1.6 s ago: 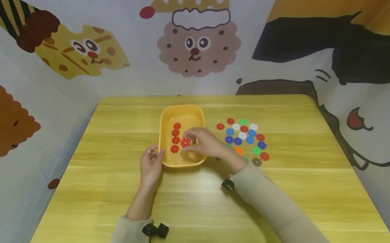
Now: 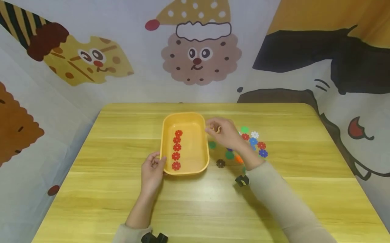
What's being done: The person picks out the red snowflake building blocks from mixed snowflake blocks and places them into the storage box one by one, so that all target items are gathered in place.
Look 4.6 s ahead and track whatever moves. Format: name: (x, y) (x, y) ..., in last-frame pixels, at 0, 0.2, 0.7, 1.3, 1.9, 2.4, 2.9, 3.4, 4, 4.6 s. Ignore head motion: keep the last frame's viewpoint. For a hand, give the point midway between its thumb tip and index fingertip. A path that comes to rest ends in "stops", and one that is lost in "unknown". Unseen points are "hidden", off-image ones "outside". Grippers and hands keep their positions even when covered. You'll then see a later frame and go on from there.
red snowflake block: (222, 133) (222, 133) (221, 134) (221, 134) (220, 134) (211, 124) (196, 125) (190, 126) (190, 133) (190, 133)
right hand: (206, 128) (215, 125) (221, 136) (221, 136) (218, 136) (209, 126) (195, 126) (190, 125) (200, 121) (216, 122)

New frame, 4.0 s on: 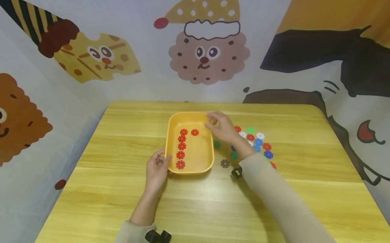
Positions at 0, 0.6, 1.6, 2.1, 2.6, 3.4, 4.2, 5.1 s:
red snowflake block: (238, 129) hidden (237, 129) (231, 131) (226, 131) (219, 126) (203, 129) (193, 131)
right hand: (206, 120) (221, 122) (238, 130) (230, 132) (226, 132) (218, 128) (202, 131) (192, 133)

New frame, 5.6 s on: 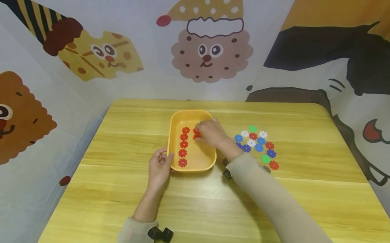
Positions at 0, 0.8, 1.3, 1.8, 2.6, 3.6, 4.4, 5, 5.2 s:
red snowflake block: (253, 136) (253, 136) hidden hidden (254, 136) (254, 134) (255, 135) (241, 132) (235, 133)
right hand: (197, 136) (212, 126) (233, 126) (247, 124) (255, 135) (255, 135) (254, 136) (241, 133) (236, 134)

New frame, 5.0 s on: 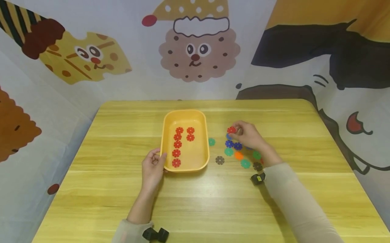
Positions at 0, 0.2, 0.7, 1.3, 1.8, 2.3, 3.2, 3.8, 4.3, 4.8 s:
red snowflake block: (232, 130) (226, 131) (213, 130) (199, 133) (190, 139) (191, 143) stops
right hand: (232, 131) (227, 132) (213, 132) (199, 134) (190, 140) (189, 137) (192, 153) (195, 134) (213, 132) (226, 133)

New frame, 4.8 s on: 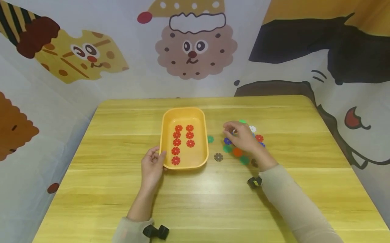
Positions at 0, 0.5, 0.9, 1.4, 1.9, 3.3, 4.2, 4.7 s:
red snowflake block: (259, 138) (259, 138) (259, 138) (259, 138) (261, 135) (264, 134) (240, 130) (226, 130)
right hand: (224, 130) (238, 129) (252, 128) (259, 136) (262, 136) (262, 135) (239, 133) (225, 132)

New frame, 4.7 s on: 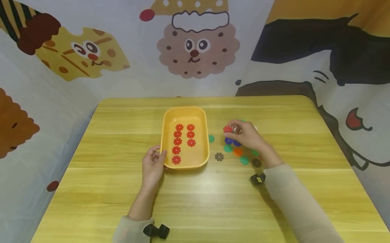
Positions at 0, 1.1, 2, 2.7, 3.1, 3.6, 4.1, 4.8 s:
red snowflake block: (228, 130) (194, 139) (192, 150) stops
right hand: (226, 132) (192, 142) (192, 151) (207, 133) (213, 134) (224, 136) (235, 137) (250, 142)

